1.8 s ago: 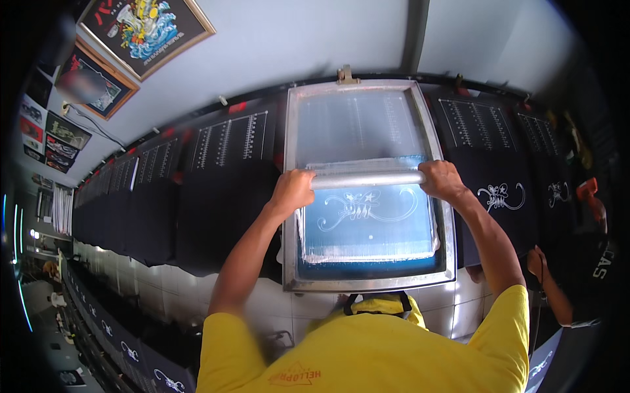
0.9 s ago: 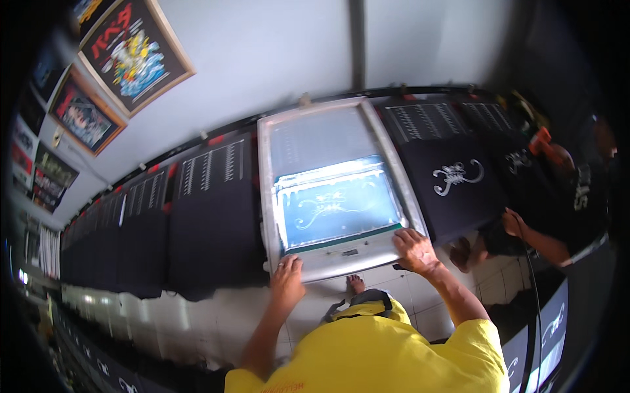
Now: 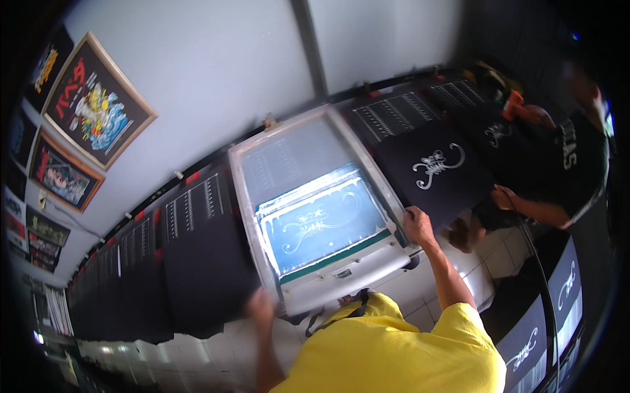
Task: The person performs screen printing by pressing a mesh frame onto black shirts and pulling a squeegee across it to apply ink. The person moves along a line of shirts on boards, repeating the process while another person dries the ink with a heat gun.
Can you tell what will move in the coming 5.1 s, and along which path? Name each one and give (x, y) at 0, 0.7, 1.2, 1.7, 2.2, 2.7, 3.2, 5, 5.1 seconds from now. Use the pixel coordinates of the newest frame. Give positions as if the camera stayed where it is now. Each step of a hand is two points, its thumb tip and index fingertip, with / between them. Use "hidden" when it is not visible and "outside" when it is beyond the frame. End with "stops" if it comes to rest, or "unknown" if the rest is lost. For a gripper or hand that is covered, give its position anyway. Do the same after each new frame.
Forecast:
aluminium squeegee with green blade: (343, 275) (354, 278) (364, 267) (357, 267) (344, 273) (339, 272) (338, 276) (310, 215) (309, 211)
left hand: (264, 291)/(260, 288) (272, 289)/(268, 287) (275, 281)/(274, 280) (273, 286)/(271, 284) (262, 289)/(262, 288) (259, 286)/(261, 287) (259, 288)/(259, 286) (339, 295)/(349, 302) (339, 295)/(349, 302)
right hand: (408, 214)/(407, 210) (410, 211)/(409, 211) (416, 202)/(415, 208) (409, 203)/(405, 201) (398, 207)/(395, 202) (395, 208)/(392, 203) (394, 212)/(390, 208) (326, 217)/(321, 207) (324, 214)/(320, 203)

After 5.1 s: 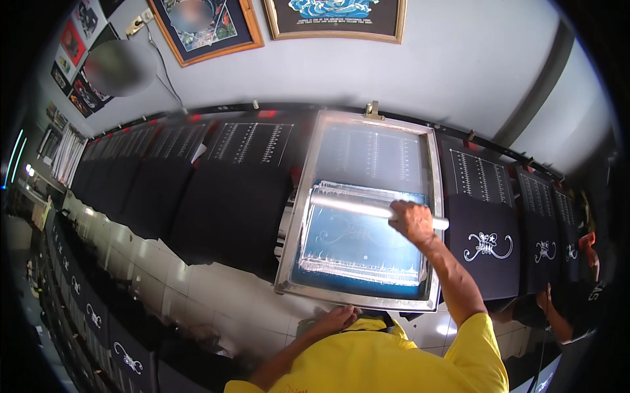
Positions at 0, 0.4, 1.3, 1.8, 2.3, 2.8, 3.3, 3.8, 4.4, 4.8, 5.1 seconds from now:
aluminium squeegee with green blade: (378, 210) (378, 193) (364, 281) (362, 286) (362, 287) (361, 288) (359, 289) (362, 289) (369, 261) (363, 284) (363, 274)
left hand: (352, 305)/(355, 317) (354, 303)/(351, 316) (351, 302)/(350, 312) (349, 305)/(350, 313) (279, 261)/(282, 258) (280, 259)/(277, 260) (277, 258)/(275, 254) (301, 301)/(309, 282) (305, 256)/(316, 247) (301, 276)/(310, 268) (306, 265)/(312, 260)
right hand: (391, 222)/(394, 210) (393, 201)/(393, 190) (379, 292)/(381, 283) (367, 303)/(372, 285) (442, 274)/(447, 267) (440, 270)/(439, 268) (440, 269)/(439, 268) (410, 311)/(412, 289) (424, 274)/(425, 266) (418, 294)/(418, 281) (419, 285)/(417, 274)

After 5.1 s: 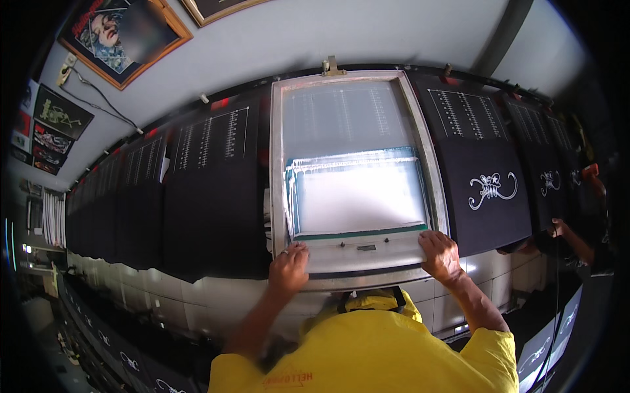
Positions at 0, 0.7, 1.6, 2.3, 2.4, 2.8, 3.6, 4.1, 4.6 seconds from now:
aluminium squeegee with green blade: (364, 252) (357, 168) (362, 263) (354, 180) (353, 175) (353, 181) (362, 255) (355, 184) (349, 153)
left hand: (301, 256)/(305, 250) (301, 179)/(306, 172) (297, 273)/(304, 263) (289, 187)/(296, 177) (289, 184)/(296, 174) (286, 192)/(294, 179) (298, 262)/(304, 255) (291, 197)/(296, 186) (283, 169)/(290, 154)
right hand: (427, 249)/(423, 238) (420, 165)/(421, 162) (426, 256)/(421, 247) (414, 178)/(412, 170) (414, 173)/(412, 167) (422, 182)/(418, 175) (426, 253)/(422, 241) (414, 182)/(413, 175) (415, 153)/(410, 141)

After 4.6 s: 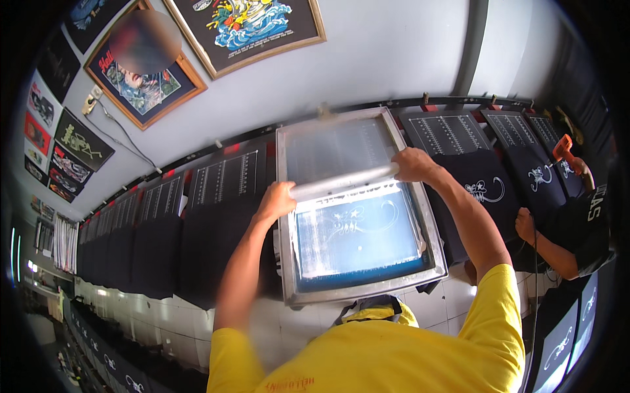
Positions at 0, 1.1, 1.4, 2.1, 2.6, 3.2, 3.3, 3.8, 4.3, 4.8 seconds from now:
metal-framed mesh printing screen: (351, 196) (351, 196) (350, 196) (351, 197) (318, 204) (236, 221) (234, 221) (235, 216) (231, 216) (237, 214)
aluminium squeegee with green blade: (345, 183) (365, 279) (366, 279) (370, 282) (337, 296) (245, 300) (242, 297) (241, 290) stops
left hand: (290, 199)/(296, 187) (320, 301)/(314, 281) (286, 270)/(284, 271) (287, 269)/(289, 270) (252, 279)/(254, 277) (189, 280)/(192, 280) (187, 277)/(190, 278) (188, 270)/(191, 270) (186, 271)/(190, 271) (191, 273)/(193, 272)
right hand: (401, 176)/(397, 167) (415, 279)/(421, 259) (441, 235)/(442, 227) (446, 226)/(445, 225) (425, 242)/(425, 235) (315, 262)/(318, 255) (310, 260)/(313, 253) (308, 253)/(310, 249) stops

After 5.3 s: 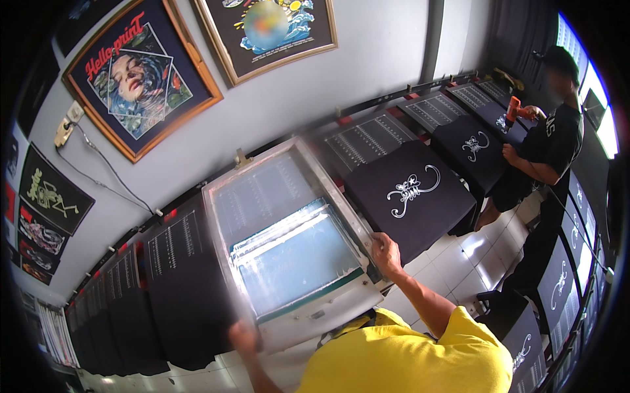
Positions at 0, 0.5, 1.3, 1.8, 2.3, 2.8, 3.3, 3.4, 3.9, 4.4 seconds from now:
aluminium squeegee with green blade: (317, 313) (320, 315) (322, 299) (302, 248) (290, 220) (296, 240) (327, 299) (328, 301) stops
left hand: (243, 319)/(244, 326) (245, 320)/(247, 326) (320, 324)/(336, 323) (331, 318)/(342, 320) (337, 322)/(340, 327) (332, 322)/(337, 330) (328, 320)/(333, 333) (328, 320)/(334, 330) (319, 337)/(326, 339) (256, 325)/(254, 325)
right hand: (379, 239)/(376, 233) (378, 243)/(375, 233) (339, 295)/(330, 290) (317, 249)/(312, 239) (302, 221)/(295, 211) (311, 237)/(306, 230) (344, 301)/(338, 294) (347, 307)/(338, 296) (365, 272)/(366, 256) (389, 240)/(387, 239)

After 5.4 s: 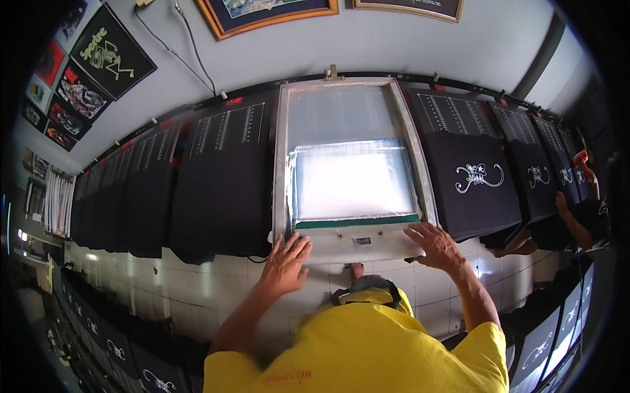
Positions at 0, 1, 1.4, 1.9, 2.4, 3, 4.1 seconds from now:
aluminium squeegee with green blade: (359, 242) (360, 242) (355, 191) (352, 160) (357, 232) (353, 194) (356, 208)
left hand: (305, 267)/(309, 244) (302, 244)/(305, 237) (299, 195)/(303, 189) (295, 165)/(300, 161) (297, 239)/(303, 228) (297, 197)/(301, 189) (294, 216)/(299, 207)
right hand: (416, 259)/(408, 231) (420, 241)/(414, 230) (411, 198)/(407, 185) (407, 162)/(404, 156) (417, 232)/(412, 222) (409, 197)/(406, 185) (418, 207)/(415, 201)

